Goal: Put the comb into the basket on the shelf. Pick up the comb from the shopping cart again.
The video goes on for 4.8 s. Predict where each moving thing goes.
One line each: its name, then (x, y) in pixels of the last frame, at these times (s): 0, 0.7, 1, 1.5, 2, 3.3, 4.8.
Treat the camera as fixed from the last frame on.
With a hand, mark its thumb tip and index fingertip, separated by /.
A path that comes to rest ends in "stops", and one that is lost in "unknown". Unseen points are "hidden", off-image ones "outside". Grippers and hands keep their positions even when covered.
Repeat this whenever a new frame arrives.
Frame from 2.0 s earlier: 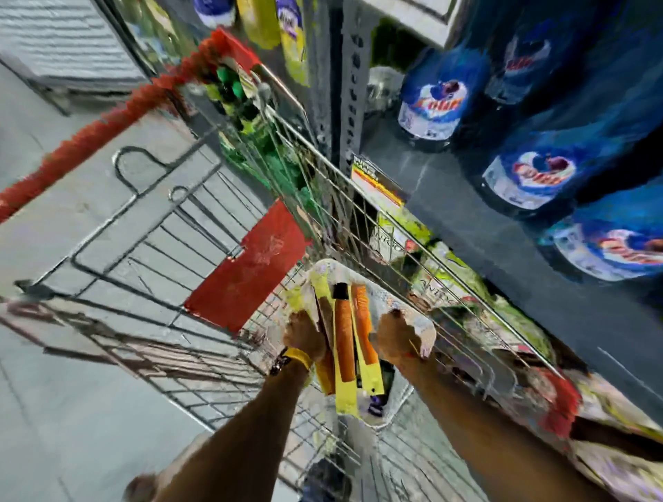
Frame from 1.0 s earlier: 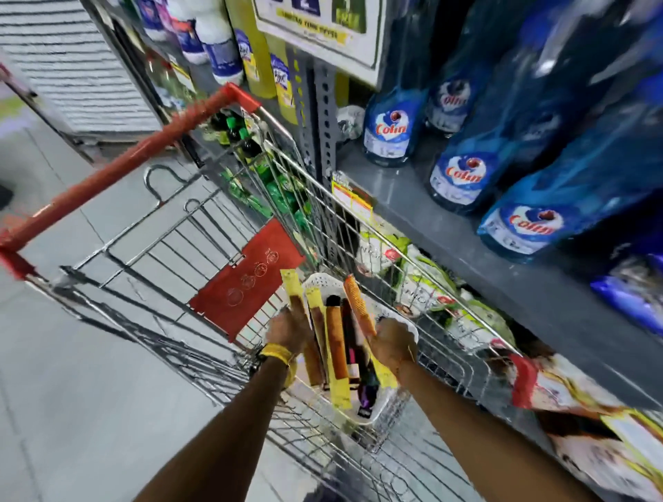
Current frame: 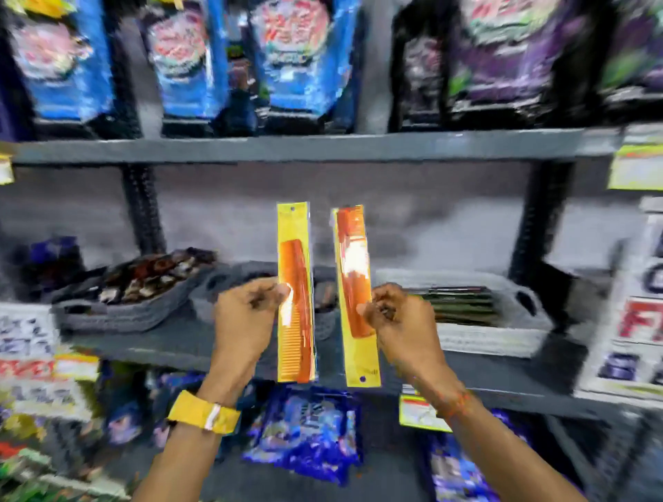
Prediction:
brown comb in yellow sleeve: (296, 293) (482, 286) (470, 293) (470, 293) hidden hidden hidden
orange comb in yellow sleeve: (356, 295) (514, 255) (495, 257) (438, 309) (439, 317) hidden hidden
brown comb in yellow sleeve: hidden hidden hidden hidden hidden outside (306, 283)
dark-tipped orange comb in yellow sleeve: outside outside outside outside outside outside (386, 257)
left hand: (284, 290)/(287, 282) (433, 297)/(441, 303) (422, 305)/(434, 309) (380, 264)/(377, 251) (252, 331)/(240, 299) outside (304, 236)/(304, 244)
right hand: (360, 309)/(367, 312) (528, 264)/(518, 260) (529, 272)/(508, 264) (475, 315)/(461, 315) (313, 308)/(303, 294) outside (384, 273)/(387, 276)

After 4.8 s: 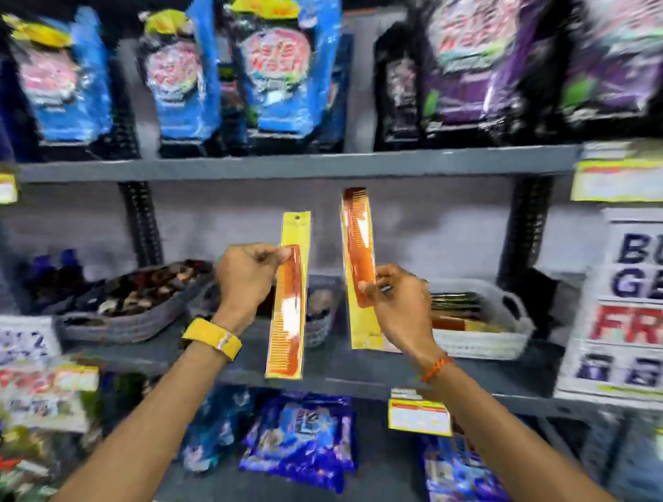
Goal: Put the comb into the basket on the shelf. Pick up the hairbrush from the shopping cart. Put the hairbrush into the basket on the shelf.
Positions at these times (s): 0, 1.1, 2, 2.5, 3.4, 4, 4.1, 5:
brown comb in yellow sleeve: (289, 295) (419, 324) hidden hidden hidden hidden hidden hidden
dark-tipped orange comb in yellow sleeve: (362, 269) (444, 304) (432, 322) stops
black hairbrush with pink handle: outside outside outside outside outside outside outside (220, 314)
round pink-handled hairbrush with white tag: outside outside outside outside outside outside outside (299, 302)
left hand: (287, 250)/(287, 258) (371, 282)/(380, 272) (226, 333)/(211, 302) (37, 474)/(22, 446) outside outside outside (228, 328)/(221, 308)
right hand: (362, 283)/(365, 286) (478, 303)/(458, 295) (297, 308)/(295, 276) (73, 447)/(79, 406) outside outside outside (298, 316)/(305, 315)

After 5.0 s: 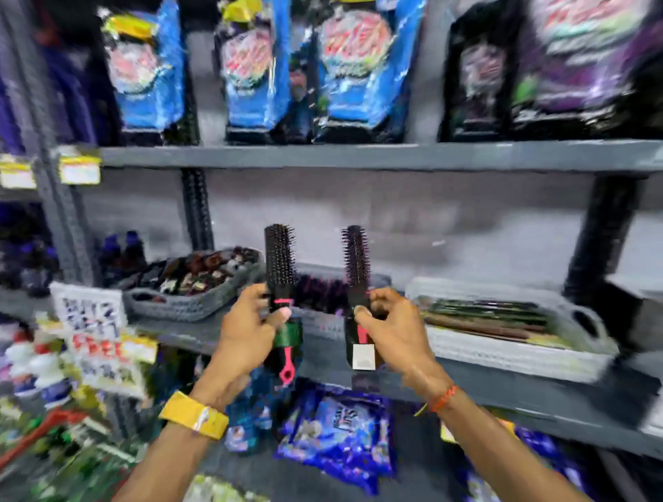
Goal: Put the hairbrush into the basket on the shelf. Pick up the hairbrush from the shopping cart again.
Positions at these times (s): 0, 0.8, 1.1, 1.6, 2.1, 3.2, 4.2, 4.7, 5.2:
black hairbrush with pink handle: (282, 302) (345, 262) (323, 282) (312, 283) hidden hidden hidden hidden hidden
round pink-handled hairbrush with white tag: (358, 297) (407, 260) (361, 279) (345, 292) hidden hidden hidden hidden hidden
flat black hairbrush with purple handle: outside outside outside outside outside outside (122, 453) (230, 271) (269, 273)
round black hairbrush with purple handle: outside outside outside outside outside outside (181, 421) (281, 266) (300, 274)
left hand: (285, 317)/(278, 296) (340, 263)/(339, 259) (329, 287)/(328, 289) (310, 292)/(306, 299) (170, 362)/(165, 344) outside (120, 496)/(114, 493) (213, 315)/(207, 298) (265, 273)/(254, 271)
right hand: (355, 312)/(364, 311) (400, 269)/(407, 276) (356, 278)/(367, 286) (349, 294)/(359, 295) (222, 337)/(223, 329) outside (178, 456)/(190, 430) (269, 297)/(287, 278) (292, 284)/(305, 283)

